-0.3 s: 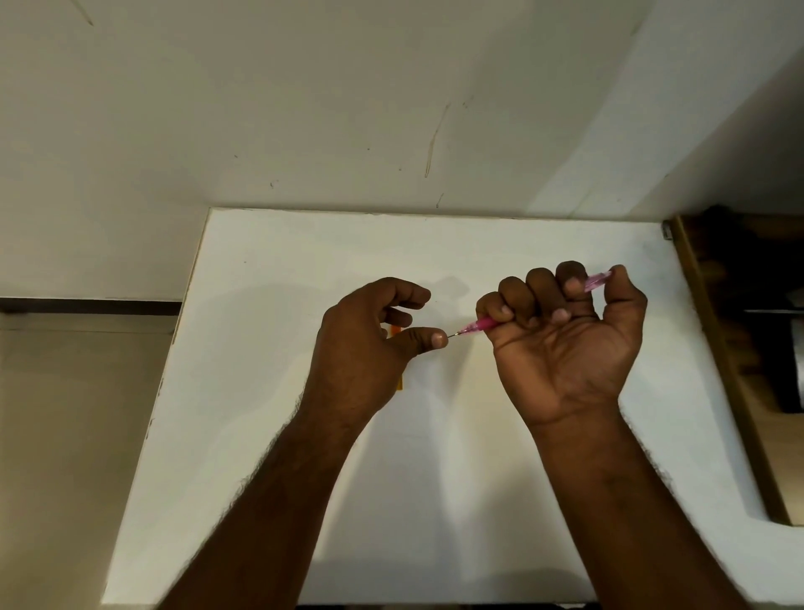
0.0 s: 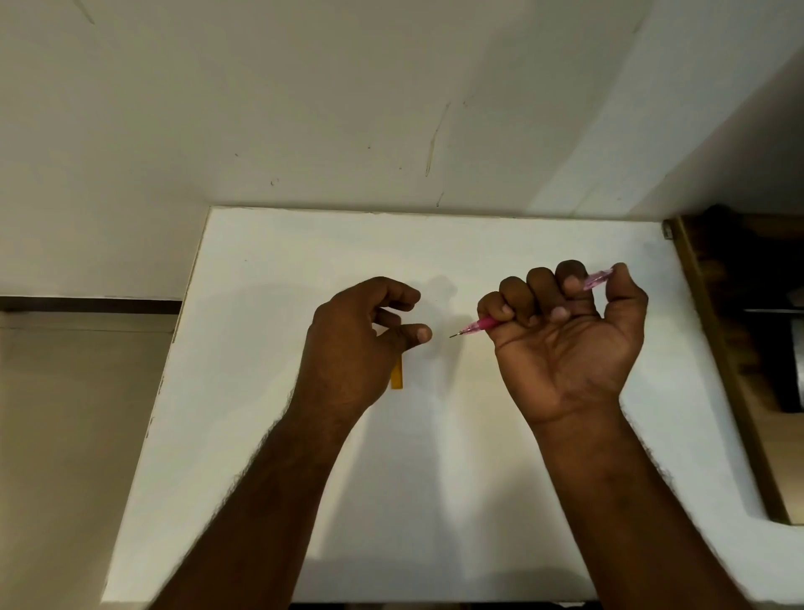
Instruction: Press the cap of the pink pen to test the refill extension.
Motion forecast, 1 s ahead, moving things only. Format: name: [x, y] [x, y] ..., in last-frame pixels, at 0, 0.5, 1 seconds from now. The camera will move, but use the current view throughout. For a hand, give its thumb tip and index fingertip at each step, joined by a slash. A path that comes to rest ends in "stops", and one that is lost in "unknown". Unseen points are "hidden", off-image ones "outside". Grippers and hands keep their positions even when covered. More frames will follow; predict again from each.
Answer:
pink pen: [534, 303] [488, 299] [448, 354]
left hand: [425, 330]/[413, 301] [393, 349]/[398, 325] [397, 350]/[397, 324]
right hand: [603, 262]/[567, 294] [491, 279]/[476, 261] [436, 326]/[453, 322]

